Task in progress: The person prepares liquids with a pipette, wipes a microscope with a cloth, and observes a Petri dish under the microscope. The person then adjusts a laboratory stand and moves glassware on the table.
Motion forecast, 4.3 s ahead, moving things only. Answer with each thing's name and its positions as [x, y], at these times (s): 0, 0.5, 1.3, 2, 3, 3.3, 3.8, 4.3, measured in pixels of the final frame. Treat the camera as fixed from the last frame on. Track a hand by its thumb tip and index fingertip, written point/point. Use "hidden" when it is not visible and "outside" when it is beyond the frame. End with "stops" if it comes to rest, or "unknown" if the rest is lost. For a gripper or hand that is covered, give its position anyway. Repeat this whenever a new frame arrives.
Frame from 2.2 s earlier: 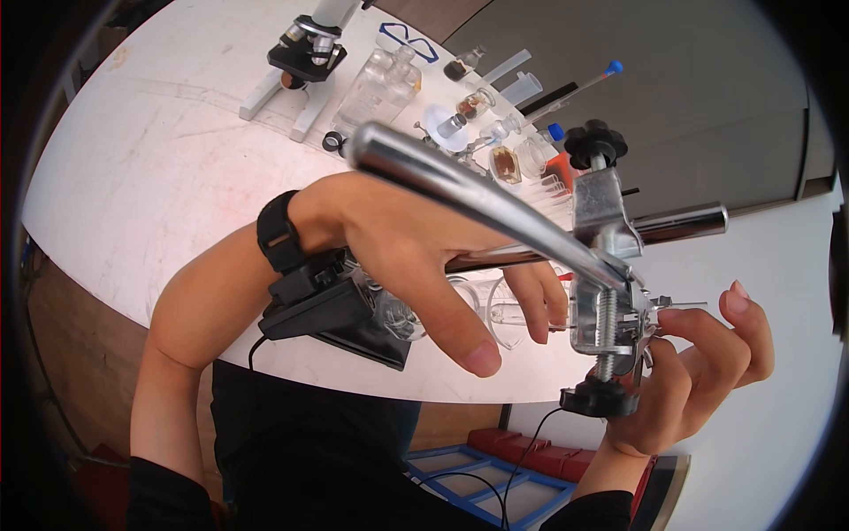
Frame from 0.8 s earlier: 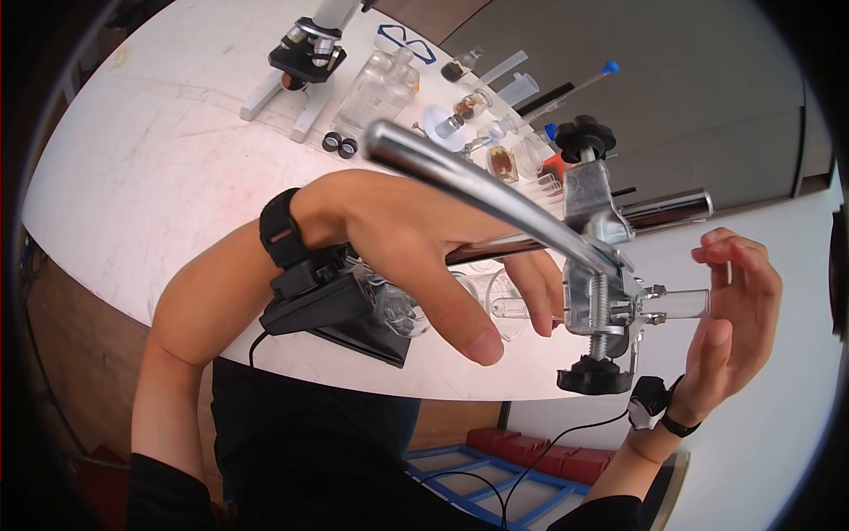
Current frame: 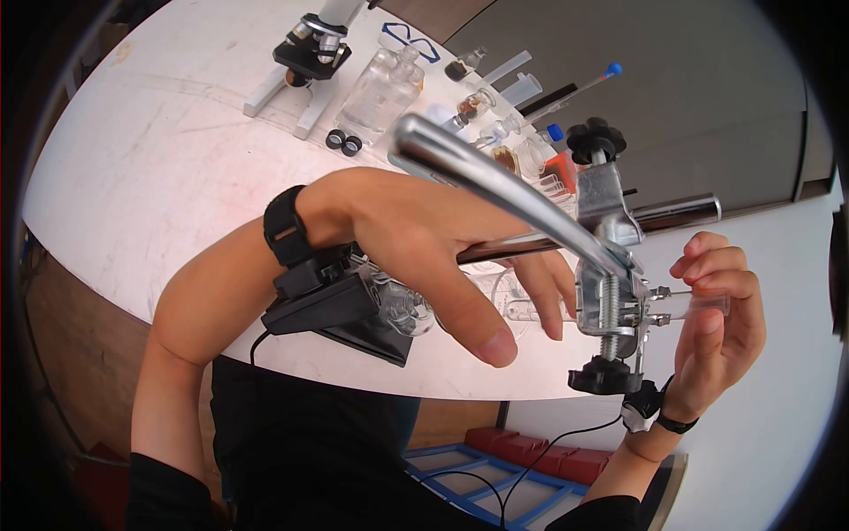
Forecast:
clear glass test tube: [613, 308] [693, 308] [743, 277] [606, 235] [549, 207] [543, 202] hidden hidden
left hand: [496, 370]/[537, 327] [499, 372]/[533, 334] [496, 352]/[539, 310] [536, 346]/[558, 306] [492, 289]/[487, 230] [511, 276]/[501, 242] [532, 269]/[523, 240] [532, 263]/[530, 237]
right hand: [711, 318]/[700, 284] [785, 317]/[763, 281] [819, 287]/[804, 255] [648, 216]/[642, 218] [571, 194]/[574, 197] [567, 194]/[571, 197] [564, 207]/[565, 201] [561, 209]/[570, 200]

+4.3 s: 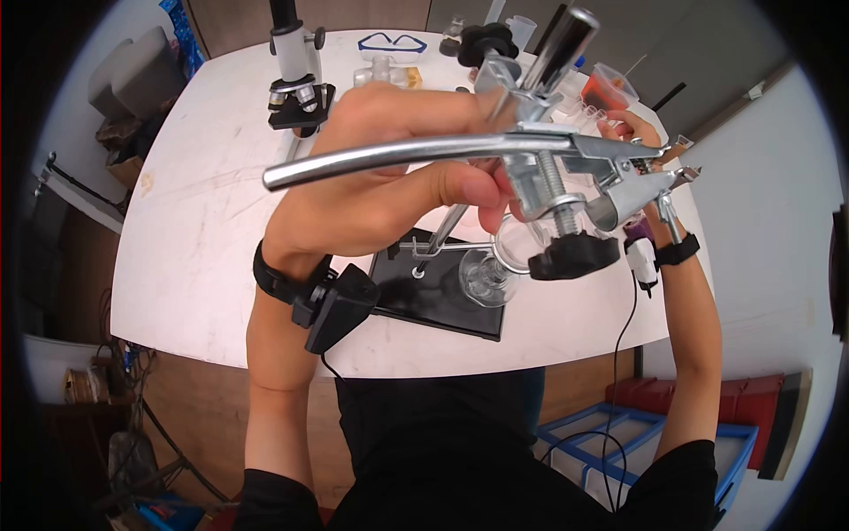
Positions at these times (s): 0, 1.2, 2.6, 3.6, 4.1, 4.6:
glass alcohol lamp: [488, 276] [485, 280] [616, 249] [613, 242] stops
clear beaker: [528, 239] [528, 239] [528, 239] [528, 239] [528, 239] [562, 222]
left hand: [505, 197]/[500, 172] [451, 270]/[451, 220] [434, 260]/[449, 212] [416, 259]/[440, 218] [426, 259]/[449, 225] [422, 256]/[442, 221]
right hand: [597, 130]/[602, 117] [488, 308]/[493, 242] [602, 259]/[625, 226] [626, 254]/[663, 226] [526, 270]/[563, 171] [536, 250]/[559, 175]

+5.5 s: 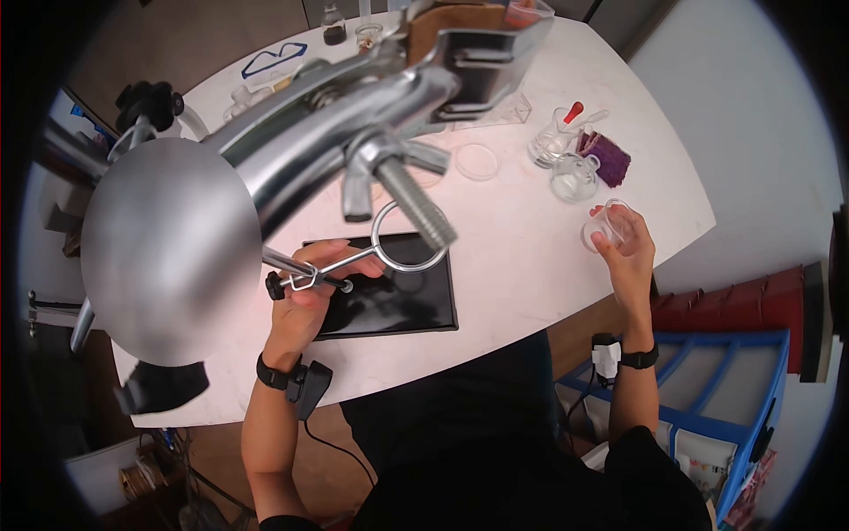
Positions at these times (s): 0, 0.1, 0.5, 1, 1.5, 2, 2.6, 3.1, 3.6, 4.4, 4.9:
metal laboratory stand with clamp, ring and black base: [269, 259] [269, 259] [269, 259] [269, 259] [269, 259] [269, 259] [269, 259] [269, 259] [258, 261] [272, 241] [270, 265]
clear beaker: [606, 227] [621, 246] [622, 235] [617, 228] [620, 222] [622, 221] stops
left hand: [308, 311]/[351, 238] [297, 348]/[343, 262] [292, 363]/[343, 272] [304, 350]/[342, 266] [318, 342]/[358, 258] [330, 331]/[368, 250] [333, 320]/[362, 250] [330, 330]/[375, 248] [307, 326]/[357, 315] [286, 264]/[329, 311] [314, 249]/[335, 306]
right hand: [593, 240]/[610, 212] [603, 248]/[621, 222] [607, 240]/[625, 217] [603, 232]/[623, 212] [601, 228]/[631, 202] [606, 226]/[635, 201] [608, 224]/[636, 195] [600, 222]/[627, 203] [607, 222]/[648, 200] [443, 112]/[446, 156] [449, 147]/[482, 186]

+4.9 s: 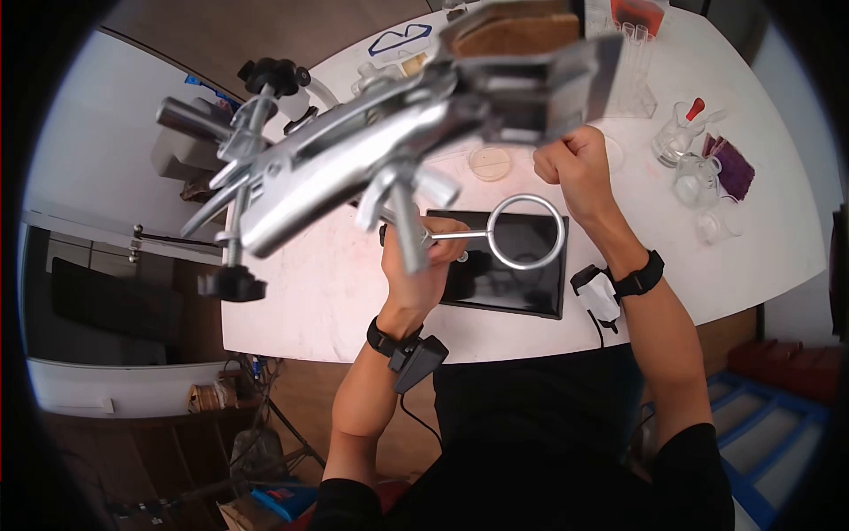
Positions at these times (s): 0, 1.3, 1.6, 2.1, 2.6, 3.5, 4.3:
metal laboratory stand with clamp, ring and black base: [378, 219] [317, 221] [247, 233] [180, 263] [180, 219] [220, 159] [235, 154]
left hand: [407, 204]/[421, 255] [349, 211]/[363, 258] [270, 223]/[292, 259] [193, 254]/[212, 275] [189, 216]/[207, 226] [223, 162]/[238, 155] [235, 158]/[252, 153]
right hand: [531, 128]/[565, 167] [510, 154]/[560, 172] [513, 150]/[559, 169] [522, 149]/[563, 171] [525, 147]/[563, 170] [528, 153]/[567, 171] [526, 156]/[565, 171]

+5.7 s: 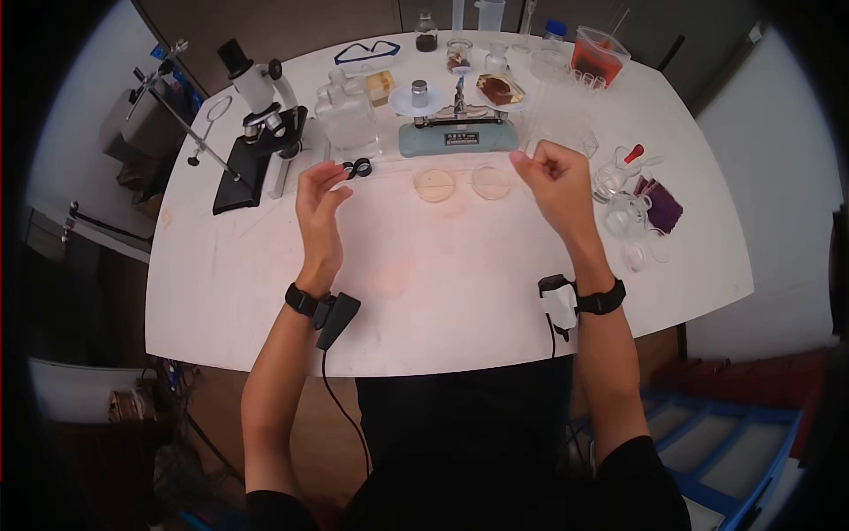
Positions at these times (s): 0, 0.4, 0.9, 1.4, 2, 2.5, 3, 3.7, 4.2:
glass alcohol lamp: [625, 215] [625, 215] [625, 215] [622, 212] [614, 219] [602, 228] [612, 228] [290, 226] [204, 230]
clear beaker: [643, 252] [643, 252] [643, 252] [643, 252] [643, 252] [643, 252] [646, 253] [624, 247] [344, 225]
left hand: [335, 188]/[329, 164] [360, 193]/[358, 169] [362, 195]/[358, 172] [363, 197]/[358, 173] [395, 209]/[392, 176] [581, 260]/[577, 192] [605, 252]/[603, 189] [317, 250]/[273, 191] [227, 237]/[186, 218]
right hand: [514, 157]/[542, 182] [671, 202]/[675, 199] [629, 231]/[660, 200] [617, 226]/[642, 192] [612, 235]/[638, 205] [626, 265]/[651, 201] [629, 270]/[661, 217] [609, 261]/[633, 203] [345, 256]/[325, 193]

